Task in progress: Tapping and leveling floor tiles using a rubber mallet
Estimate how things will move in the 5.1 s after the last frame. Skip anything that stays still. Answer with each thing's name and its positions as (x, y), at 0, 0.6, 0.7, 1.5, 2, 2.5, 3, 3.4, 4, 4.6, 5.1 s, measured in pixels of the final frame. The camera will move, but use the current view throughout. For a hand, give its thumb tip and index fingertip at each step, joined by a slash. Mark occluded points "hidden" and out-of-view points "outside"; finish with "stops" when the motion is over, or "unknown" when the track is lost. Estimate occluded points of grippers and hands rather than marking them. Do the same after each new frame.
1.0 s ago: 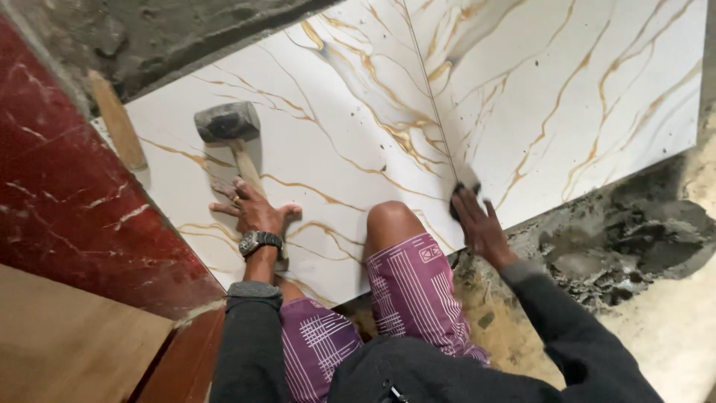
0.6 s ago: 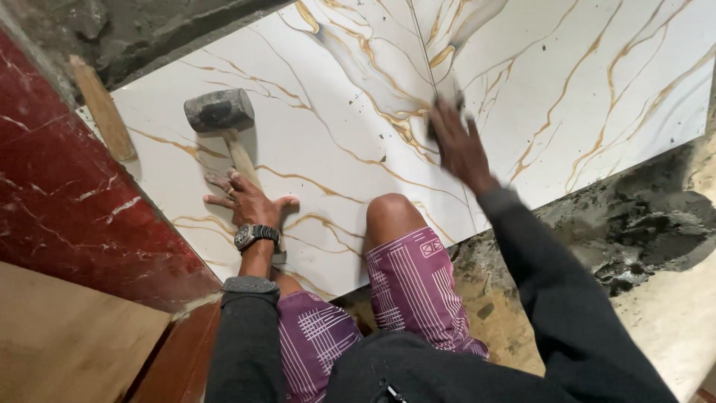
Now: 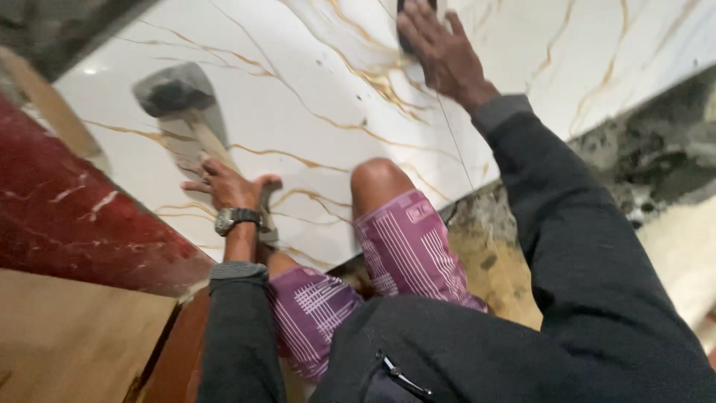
rubber mallet with wooden handle: (198, 125) (198, 125) (198, 125) (198, 125) (204, 139) (213, 147) (194, 141) (229, 134) (246, 142) (231, 142) (232, 139)
small black rag: (412, 25) (464, 49) (473, 53) (536, 83) stops
left hand: (283, 176)/(201, 162) (281, 173)/(194, 160) (282, 173)/(195, 159) (273, 176)/(200, 150) (249, 183)/(241, 176) (265, 173)/(267, 176) (234, 183)/(260, 183) (252, 169)/(272, 181) (268, 173)/(285, 187) (283, 176)/(243, 179) (285, 176)/(243, 177)
right hand: (425, 54)/(402, 20) (519, 232)/(484, 198) (550, 202)/(510, 175) (281, 75)/(295, 5) (288, 78)/(301, 10) (299, 72)/(303, 10) (299, 71)/(306, 8) (298, 71)/(306, 8) (298, 71)/(305, 7) outside outside

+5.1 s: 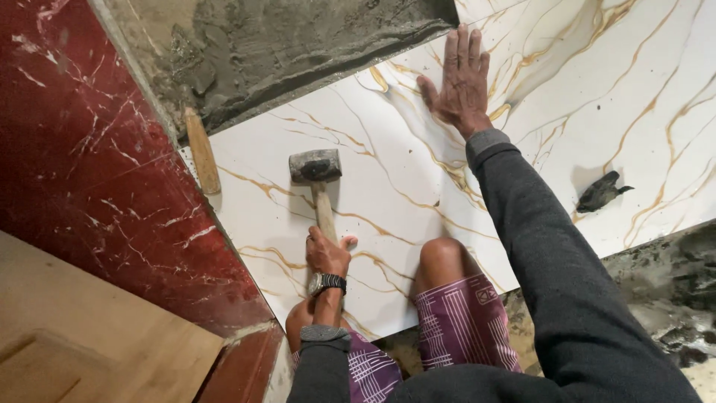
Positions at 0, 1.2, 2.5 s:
right hand: (419, 78)/(454, 31) (444, 92)/(468, 26) (452, 90)/(470, 30)

